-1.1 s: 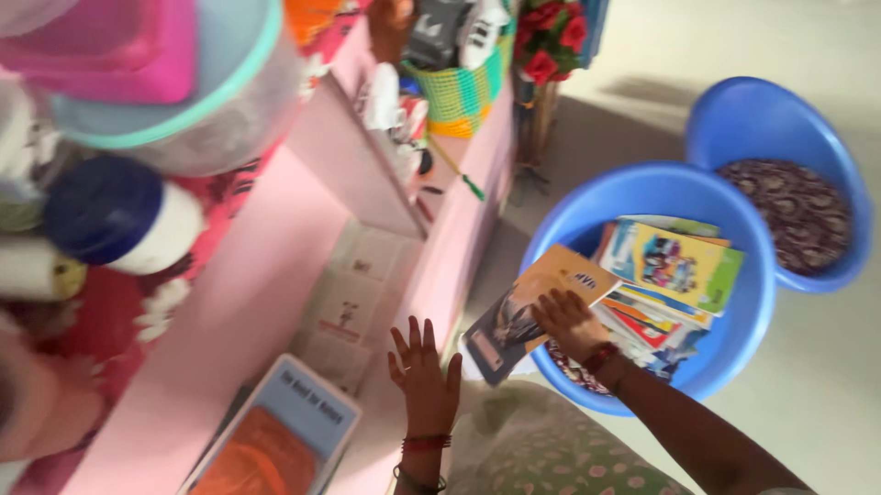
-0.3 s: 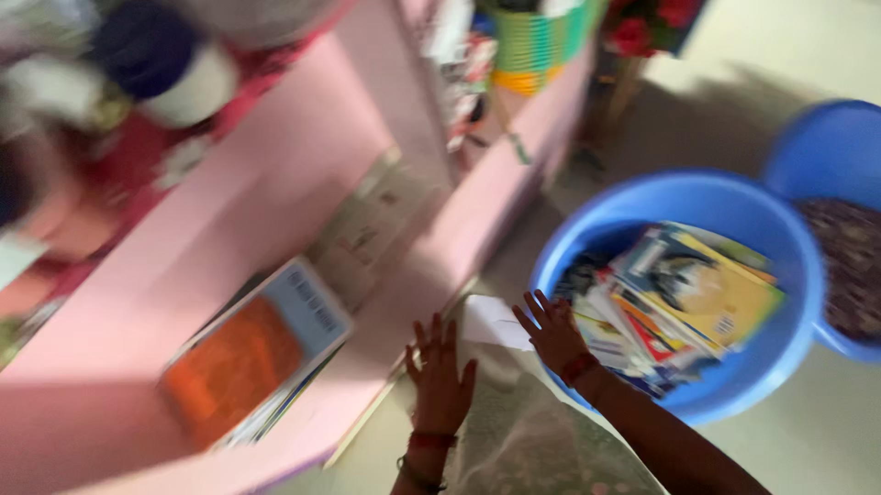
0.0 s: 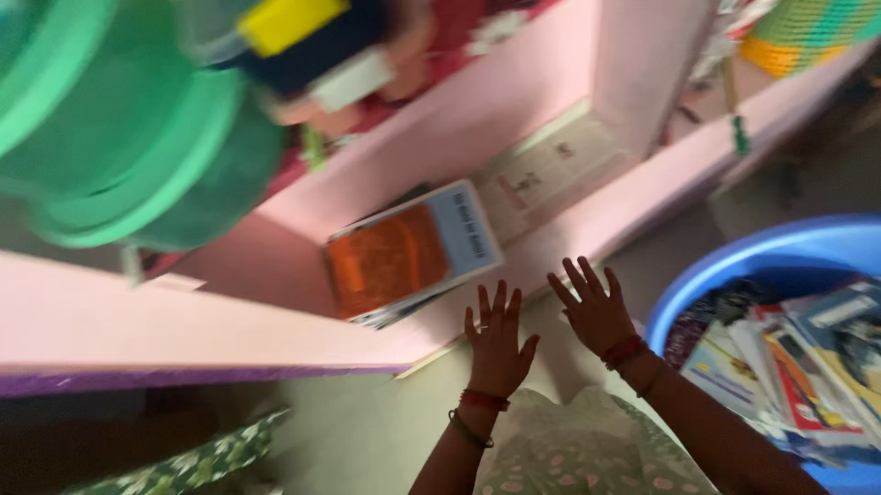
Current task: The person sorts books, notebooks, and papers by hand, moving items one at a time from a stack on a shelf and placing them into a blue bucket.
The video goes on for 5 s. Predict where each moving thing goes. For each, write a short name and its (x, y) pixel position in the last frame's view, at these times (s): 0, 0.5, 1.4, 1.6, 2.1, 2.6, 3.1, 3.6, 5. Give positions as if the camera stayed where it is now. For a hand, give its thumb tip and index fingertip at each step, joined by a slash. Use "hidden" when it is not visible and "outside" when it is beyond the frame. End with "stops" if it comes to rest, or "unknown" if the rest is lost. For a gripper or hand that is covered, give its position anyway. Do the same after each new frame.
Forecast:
translucent orange plastic sleeve: (388, 258) (388, 258) (381, 274) (387, 277) (392, 279) (395, 281) (516, 308) (828, 350) hidden
blue "The Need for Nature" sheet: (420, 250) (420, 250) (420, 250) (420, 250) (420, 250) (420, 250) (420, 250) (420, 250) (447, 258)
left hand: (536, 338)/(515, 291) (438, 335)/(405, 299) (436, 333)/(413, 301) (426, 324)/(409, 299) (438, 328)/(415, 301) (406, 314)/(410, 292) (500, 333)/(515, 312) (586, 361)/(605, 335) (431, 344)/(402, 310)
right hand: (565, 316)/(551, 276) (450, 309)/(426, 259) (451, 289)/(432, 281) (450, 300)/(428, 287) (466, 301)/(452, 291) (456, 301)/(446, 289) (572, 336)/(563, 309) (878, 396)/(872, 348) (493, 301)/(472, 256)

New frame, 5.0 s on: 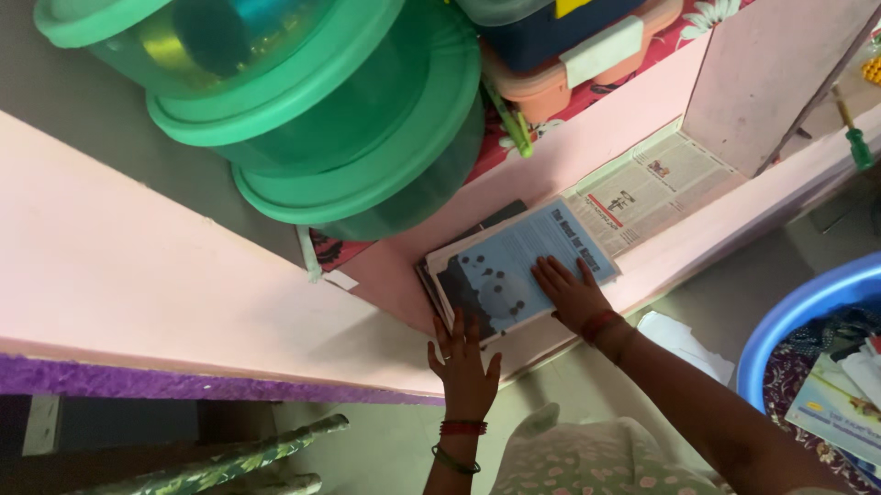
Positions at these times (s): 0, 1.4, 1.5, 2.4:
blue "The Need for Nature" sheet: (520, 268) outside outside hidden
left hand: (498, 354)/(471, 319) (647, 369)/(656, 321) (633, 370)/(639, 321) (506, 351)/(478, 312)
right hand: (555, 315)/(535, 270) (851, 398)/(862, 362) (802, 392)/(800, 348) (563, 281)/(539, 255)

